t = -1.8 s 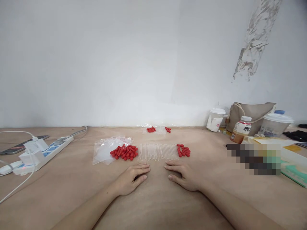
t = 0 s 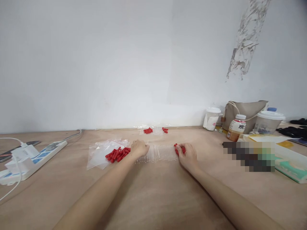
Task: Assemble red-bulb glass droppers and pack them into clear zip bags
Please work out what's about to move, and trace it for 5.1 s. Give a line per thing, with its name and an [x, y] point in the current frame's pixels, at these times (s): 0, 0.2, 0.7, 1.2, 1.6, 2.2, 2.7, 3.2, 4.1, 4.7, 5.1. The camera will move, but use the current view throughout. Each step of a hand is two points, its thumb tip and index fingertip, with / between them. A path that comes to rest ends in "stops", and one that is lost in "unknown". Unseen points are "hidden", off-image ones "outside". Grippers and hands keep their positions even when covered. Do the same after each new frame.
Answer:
red rubber bulb: [176, 146] [171, 148] [159, 163] [158, 164] [159, 166] [160, 169] [163, 169] [162, 168] [171, 138] [166, 143] [166, 145]
clear glass dropper tube: hidden [146, 155] [145, 164] [148, 164] [150, 166] [151, 168] [151, 169] [151, 169] [171, 153] [168, 154] [168, 155]
left hand: [147, 144]/[145, 145] [145, 154]/[145, 157] [143, 165]/[146, 164] [147, 167]/[150, 166] [146, 169]/[152, 167] [150, 170]/[154, 171] [149, 170]/[150, 171] [149, 170]/[150, 173] [147, 169]/[150, 165] [147, 169]/[150, 169] [143, 167]/[141, 171]
right hand: [178, 146]/[179, 148] [172, 150]/[172, 151] [161, 164]/[156, 162] [160, 166]/[155, 165] [159, 167]/[157, 168] [159, 171]/[156, 170] [161, 170]/[161, 171] [159, 171]/[159, 171] [170, 139]/[170, 138] [166, 143]/[168, 141] [183, 145]/[183, 146]

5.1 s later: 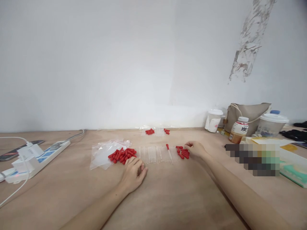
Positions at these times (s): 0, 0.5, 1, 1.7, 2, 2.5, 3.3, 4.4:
red rubber bulb: hidden [182, 145] [180, 143] [171, 155] [167, 168] [166, 170] [165, 174] [167, 175]
clear glass dropper tube: hidden hidden [162, 157] [151, 174] [150, 175] [154, 173] stops
left hand: [146, 168]/[143, 172] [151, 152]/[150, 152] [160, 155]/[156, 153] [143, 169]/[141, 172] [149, 179]/[150, 173] [153, 172]/[153, 175] [156, 174]/[154, 179] [152, 174]/[153, 177]
right hand: [185, 146]/[185, 148] [180, 146]/[181, 148] [181, 143]/[181, 145] [175, 152]/[170, 150] [171, 169]/[166, 169] [169, 171]/[164, 171] [164, 176]/[161, 177] [164, 178]/[165, 179]

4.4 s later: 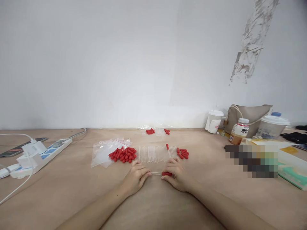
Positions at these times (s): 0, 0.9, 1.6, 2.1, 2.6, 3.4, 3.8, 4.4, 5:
red rubber bulb: [166, 174] [180, 139] [170, 146] stops
clear glass dropper tube: [153, 173] [177, 149] [172, 155] stops
red rubber bulb: hidden hidden hidden hidden [181, 145] [181, 140] [165, 171] [165, 172] [165, 164]
clear glass dropper tube: hidden hidden hidden hidden hidden hidden hidden [150, 156] [151, 165]
left hand: [151, 173]/[152, 176] [151, 173]/[153, 163] [151, 173]/[154, 168] [151, 174]/[153, 173] [152, 173]/[153, 174] [148, 164]/[149, 164] [151, 151]/[146, 153] [148, 148]/[146, 145] [147, 165]/[153, 163]
right hand: [163, 177]/[164, 177] [179, 137]/[178, 137] [173, 142]/[174, 142] [178, 147]/[180, 150] [178, 144]/[181, 147] [175, 140]/[176, 140] [162, 175]/[163, 169] [163, 173]/[165, 171] [166, 166]/[163, 165]

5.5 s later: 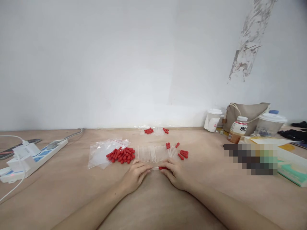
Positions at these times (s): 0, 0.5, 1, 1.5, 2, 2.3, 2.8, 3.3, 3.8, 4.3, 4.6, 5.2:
red rubber bulb: [163, 168] [163, 171] [163, 173] [166, 168] [165, 170] [164, 171] [164, 169] [180, 136] [173, 143] [172, 146] stops
clear glass dropper tube: [152, 168] [154, 171] [154, 173] [154, 170] [153, 171] [152, 171] [152, 171] [172, 148] [173, 155] stops
red rubber bulb: [177, 145] [177, 145] [177, 145] [177, 145] [177, 145] [177, 145] [177, 145] [177, 145] [177, 145] [177, 145] [177, 146] [165, 168]
left hand: [150, 170]/[155, 168] [150, 173]/[157, 169] [152, 174]/[158, 173] [150, 172]/[153, 170] [151, 173]/[152, 175] [151, 172]/[152, 175] [151, 171]/[152, 176] [150, 169]/[150, 173] [150, 170]/[149, 175] [151, 169]/[150, 176] [151, 169]/[150, 175] [153, 150]/[148, 153]
right hand: [164, 170]/[158, 169] [163, 172]/[158, 173] [162, 175]/[158, 175] [164, 170]/[162, 170] [163, 172]/[162, 173] [161, 173]/[161, 174] [161, 171]/[159, 171] [177, 136]/[176, 132] [171, 143]/[171, 142] [176, 141]/[180, 144] [177, 141]/[178, 142] [167, 169]/[165, 170]

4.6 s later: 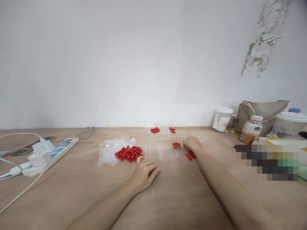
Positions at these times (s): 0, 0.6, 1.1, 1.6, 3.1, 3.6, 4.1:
red rubber bulb: [185, 145] [174, 168] [174, 172] [174, 165] [174, 171] [173, 173] [173, 160]
clear glass dropper tube: hidden hidden [161, 155] [159, 161] [162, 171] [162, 172] [163, 167]
left hand: [158, 168]/[158, 174] [160, 149]/[155, 152] [159, 148]/[156, 146] [160, 162]/[158, 162] [161, 171]/[164, 171] [162, 173]/[164, 173] [161, 171]/[165, 168]
right hand: [184, 140]/[185, 141] [175, 169]/[173, 170] [174, 172]/[170, 173] [174, 166]/[168, 164] [171, 173]/[170, 174] [169, 175]/[171, 177] [169, 163]/[168, 158]

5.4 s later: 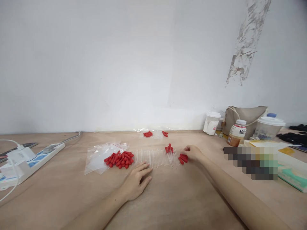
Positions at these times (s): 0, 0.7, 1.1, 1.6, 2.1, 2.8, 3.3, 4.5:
red rubber bulb: [185, 154] [182, 147] [161, 172] [164, 168] [161, 173] [162, 176] [161, 178] [162, 176]
clear glass dropper tube: hidden hidden [150, 159] [149, 162] [151, 173] [153, 176] stops
left hand: [149, 178]/[154, 169] [147, 164]/[146, 165] [151, 154]/[146, 154] [150, 159]/[149, 162] [148, 175]/[153, 174] [150, 178]/[156, 176] [150, 178]/[156, 178] [150, 179]/[152, 177]
right hand: [182, 152]/[184, 154] [182, 146]/[184, 149] [162, 174]/[159, 173] [165, 169]/[162, 169] [162, 176]/[157, 173] [162, 177]/[156, 176] [162, 179]/[159, 181] [164, 177]/[159, 177]

